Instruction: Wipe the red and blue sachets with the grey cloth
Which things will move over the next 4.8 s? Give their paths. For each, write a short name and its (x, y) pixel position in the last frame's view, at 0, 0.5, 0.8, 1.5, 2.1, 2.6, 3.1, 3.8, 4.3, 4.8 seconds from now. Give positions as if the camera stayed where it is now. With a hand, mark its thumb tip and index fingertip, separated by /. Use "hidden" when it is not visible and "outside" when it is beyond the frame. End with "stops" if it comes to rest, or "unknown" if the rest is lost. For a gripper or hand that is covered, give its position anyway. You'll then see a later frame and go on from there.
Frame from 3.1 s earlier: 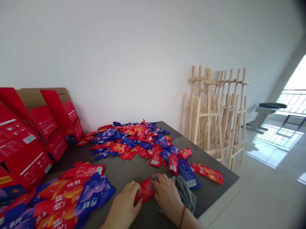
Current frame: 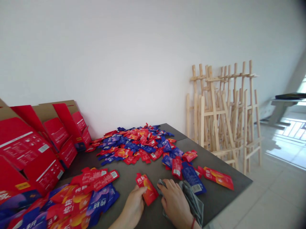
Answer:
grey cloth: (192, 200) (192, 201) (192, 201) (192, 200) (184, 199) (178, 199) (188, 194) (189, 196) (180, 198) (191, 194)
red sachet: (148, 190) (153, 197) (153, 199) (150, 202) (144, 195) (141, 196) (149, 192) (147, 190) (145, 188) (149, 189)
left hand: (146, 187)/(149, 180) (146, 184)/(149, 172) (145, 191)/(147, 183) (143, 200)/(140, 197) (141, 198)/(141, 196) (139, 202)/(141, 197) (139, 200)/(141, 195) (140, 198)/(141, 194) stops
right hand: (166, 196)/(157, 186) (166, 197)/(157, 189) (167, 196)/(157, 189) (169, 193)/(159, 183) (153, 192)/(145, 189) (144, 194)/(137, 192) (168, 183)/(161, 179) (169, 192)/(158, 188) (145, 200)/(137, 192) (168, 182)/(162, 178)

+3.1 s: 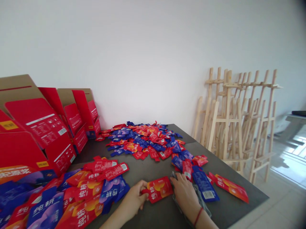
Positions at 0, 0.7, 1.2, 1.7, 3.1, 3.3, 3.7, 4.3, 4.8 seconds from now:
grey cloth: (199, 198) (200, 200) (192, 201) (202, 199) (197, 201) (196, 201) (195, 200) (198, 201) (199, 202)
red sachet: (159, 189) (157, 187) (155, 185) (158, 187) hidden hidden hidden hidden (103, 184)
red sachet: (187, 169) (187, 169) (187, 169) (187, 169) (187, 169) (187, 169) (190, 165) (161, 162) (150, 192)
right hand: (178, 184)/(170, 179) (178, 193)/(167, 187) (155, 196)/(147, 187) (178, 183)/(171, 177) (168, 192)/(162, 182) (165, 192)/(163, 184) (165, 194)/(162, 184) (168, 194)/(163, 186) (170, 199)/(160, 184)

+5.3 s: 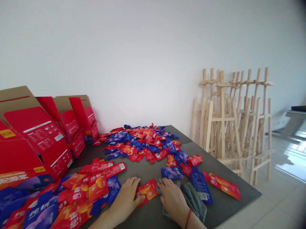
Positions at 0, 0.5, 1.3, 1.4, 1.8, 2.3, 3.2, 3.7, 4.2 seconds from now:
grey cloth: (192, 201) (187, 200) (198, 201) (199, 201) (189, 201) (199, 203) (191, 200) (194, 201) (195, 201)
red sachet: (147, 191) (152, 195) (158, 191) (158, 190) (155, 187) (154, 193) (151, 189) (151, 189) (151, 186)
left hand: (142, 197)/(142, 183) (149, 199)/(152, 191) (145, 191)/(143, 194) (144, 190)/(142, 193) (146, 189)/(144, 191) (142, 196)/(143, 193) (144, 191)/(143, 192) (144, 191)/(143, 192) (141, 187)/(140, 188)
right hand: (164, 194)/(157, 185) (155, 195)/(146, 190) (174, 188)/(167, 182) (176, 187)/(170, 181) (156, 203)/(147, 200) (174, 188)/(166, 182) (167, 201)/(156, 192) (170, 197)/(160, 190) (170, 193)/(163, 184)

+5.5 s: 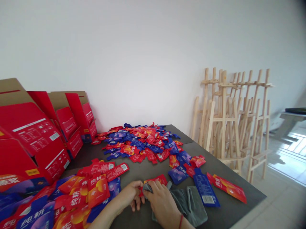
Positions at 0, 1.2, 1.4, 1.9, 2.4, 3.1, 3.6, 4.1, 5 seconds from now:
grey cloth: (188, 204) (190, 203) (193, 203) (189, 204) (189, 204) (190, 203) (189, 204) (189, 203) (200, 206)
left hand: (144, 194)/(145, 191) (144, 192)/(145, 191) (144, 192)/(145, 190) (145, 192)/(145, 191) (144, 193)/(146, 190) (144, 193)/(146, 191) (145, 191)/(146, 190) (145, 192)/(146, 190) (140, 191)/(149, 196)
right hand: (150, 197)/(144, 193) (156, 200)/(147, 196) (163, 201)/(153, 197) (150, 197)/(145, 195) (153, 195)/(146, 194) (154, 194)/(148, 191) (152, 196)/(148, 192) (150, 198)/(146, 195) (174, 192)/(165, 181)

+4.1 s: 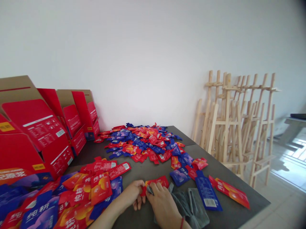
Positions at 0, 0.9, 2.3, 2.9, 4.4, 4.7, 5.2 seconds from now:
grey cloth: (190, 205) (202, 209) (197, 207) stops
red sachet: (156, 183) (159, 188) (156, 191) (118, 182) (117, 193) stops
blue sachet: (180, 176) (180, 176) (180, 176) (180, 176) (159, 179) (158, 181) (157, 183)
left hand: (146, 192)/(147, 190) (141, 191)/(150, 196) (139, 195)/(144, 199) (106, 186)/(106, 192) (157, 173)/(154, 171) (162, 165)/(159, 162) (153, 192)/(148, 193)
right hand: (151, 199)/(147, 195) (176, 193)/(166, 182) (170, 189)/(164, 183) (172, 194)/(166, 188) (171, 195)/(165, 190) (172, 196)/(165, 190) (177, 191)/(168, 182)

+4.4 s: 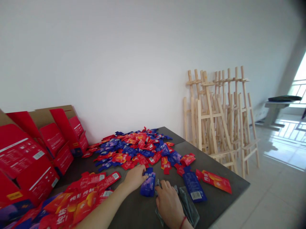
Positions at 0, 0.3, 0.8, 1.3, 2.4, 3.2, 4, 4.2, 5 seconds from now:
grey cloth: (187, 205) (188, 204) (187, 203) (185, 205) (187, 202) (188, 201) (184, 200) (176, 202) (186, 201)
blue sachet: (148, 184) (149, 186) (146, 188) (147, 206) (150, 203) (150, 196) (150, 196) (146, 183) (148, 195)
left hand: (147, 178)/(145, 176) (152, 169)/(149, 166) (144, 198)/(139, 200) (142, 210)/(140, 209) (141, 207)/(141, 204) (141, 203)/(140, 203) (142, 200)/(141, 202) (134, 194)/(137, 196) (139, 205)/(141, 211)
right hand: (161, 197)/(156, 193) (162, 198)/(156, 193) (166, 192)/(158, 185) (157, 208)/(149, 201) (163, 194)/(157, 190) (171, 195)/(164, 191) (167, 189)/(160, 183) (172, 184)/(166, 177) (164, 194)/(155, 187)

